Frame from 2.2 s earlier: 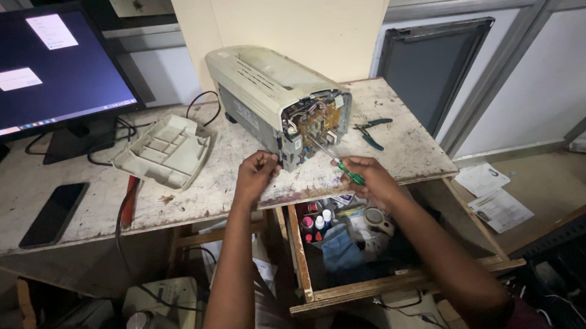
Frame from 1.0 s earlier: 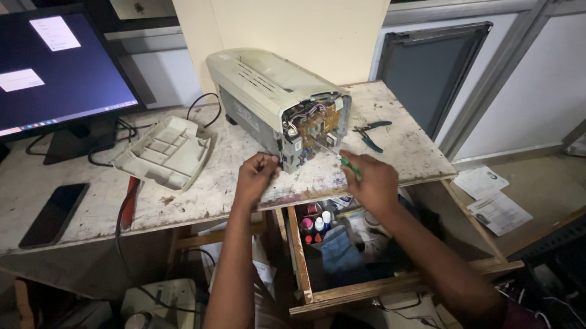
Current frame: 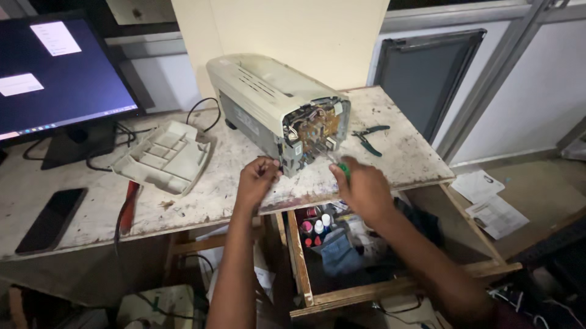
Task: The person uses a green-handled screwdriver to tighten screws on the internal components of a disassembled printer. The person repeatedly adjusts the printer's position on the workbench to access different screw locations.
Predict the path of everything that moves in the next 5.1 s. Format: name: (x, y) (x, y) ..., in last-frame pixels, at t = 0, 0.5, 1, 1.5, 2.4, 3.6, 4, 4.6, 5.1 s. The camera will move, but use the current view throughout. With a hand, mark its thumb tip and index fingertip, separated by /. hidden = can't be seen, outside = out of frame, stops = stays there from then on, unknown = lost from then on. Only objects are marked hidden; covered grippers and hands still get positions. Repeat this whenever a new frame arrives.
right hand: (334, 168)/(343, 162) (344, 164)/(333, 163) (338, 172)/(330, 160) (338, 169)/(342, 158) (333, 171)/(344, 141) (342, 165)/(346, 167) (339, 171)/(339, 175) (338, 166)/(343, 152) (340, 166)/(341, 148)

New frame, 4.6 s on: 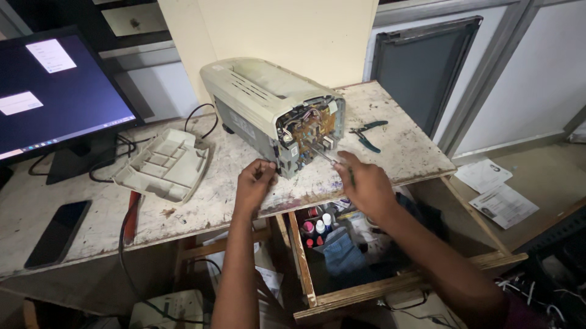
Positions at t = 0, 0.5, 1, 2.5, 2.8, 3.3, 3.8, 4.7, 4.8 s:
green-handled screwdriver: (337, 164) (337, 163) (334, 162) (333, 164) (333, 164) (333, 162) (356, 153) (296, 180) (299, 182)
right hand: (336, 167)/(340, 153) (337, 167)/(337, 149) (335, 168)/(340, 159) (331, 171)/(335, 156) (334, 171)/(341, 153) (340, 172)/(338, 155) (353, 161)/(366, 153) (298, 187)/(297, 177) (303, 188)/(300, 180)

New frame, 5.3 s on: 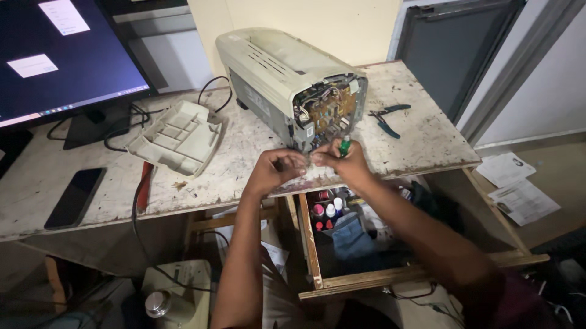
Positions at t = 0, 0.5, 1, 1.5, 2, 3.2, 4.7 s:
green-handled screwdriver: (346, 139) (337, 142) (335, 140) (337, 140) (335, 141) (390, 115) (386, 116)
left hand: (302, 174)/(304, 161) (303, 168)/(303, 161) (302, 171)/(303, 162) (301, 171)/(304, 161) (302, 170)/(303, 162) (294, 164)/(290, 162) (305, 160)/(285, 152)
right hand: (319, 157)/(335, 157) (311, 164)/(329, 162) (312, 165)/(330, 164) (312, 164)/(331, 164) (310, 164)/(331, 163) (388, 129)/(398, 116) (385, 128)/(394, 120)

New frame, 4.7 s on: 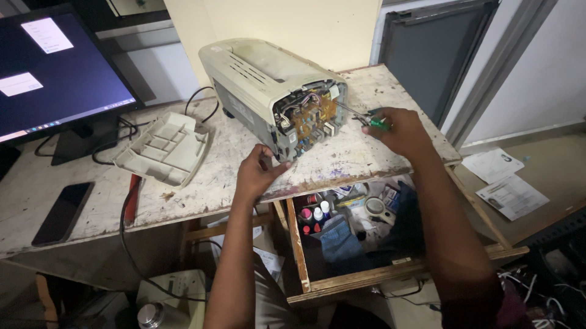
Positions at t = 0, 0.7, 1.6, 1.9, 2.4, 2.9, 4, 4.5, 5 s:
right hand: (366, 130)/(375, 122) (365, 117)/(371, 112) (366, 120)/(379, 108) (369, 120)/(379, 109) (366, 122)/(375, 109) (369, 118)/(371, 115) (368, 119)/(381, 109) (364, 122)/(370, 117) (366, 119)/(373, 111)

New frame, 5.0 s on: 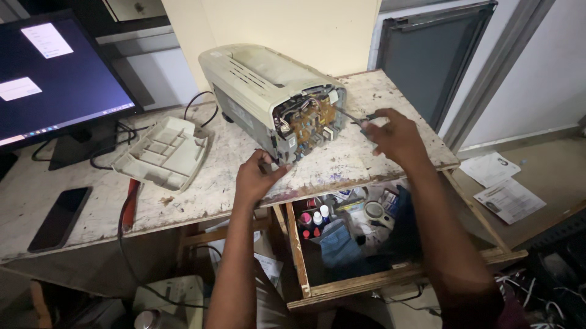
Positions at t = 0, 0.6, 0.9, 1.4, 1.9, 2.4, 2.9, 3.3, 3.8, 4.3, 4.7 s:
green-handled screwdriver: (360, 122) (359, 124) (357, 135) (367, 118) (360, 124) (350, 144) (366, 123) (367, 121) (368, 123) (368, 122) (362, 124)
right hand: (365, 123)/(372, 115) (362, 127)/(374, 114) (352, 139)/(362, 128) (365, 126)/(378, 121) (365, 128)/(368, 134) (350, 145)/(354, 141) (364, 132)/(373, 123) (364, 128)/(373, 119) (364, 129)/(373, 121) (364, 128)/(373, 122) (364, 125)/(370, 127)

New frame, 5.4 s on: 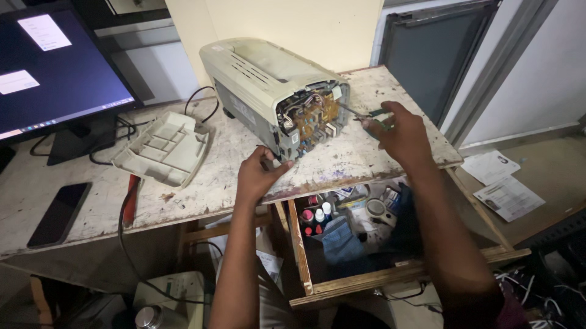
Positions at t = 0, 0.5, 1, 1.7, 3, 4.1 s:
green-handled screwdriver: (365, 118) (362, 132) (379, 136) (365, 149) (321, 158) (319, 163)
left hand: (292, 164)/(271, 163) (291, 165)/(270, 164) (292, 165)/(271, 164) (279, 159)/(272, 163) (277, 171)/(279, 165) (277, 169)/(277, 165)
right hand: (370, 124)/(380, 107) (363, 134)/(373, 119) (378, 143)/(387, 134) (366, 156)/(369, 145) (324, 165)/(326, 155) (322, 169)/(324, 159)

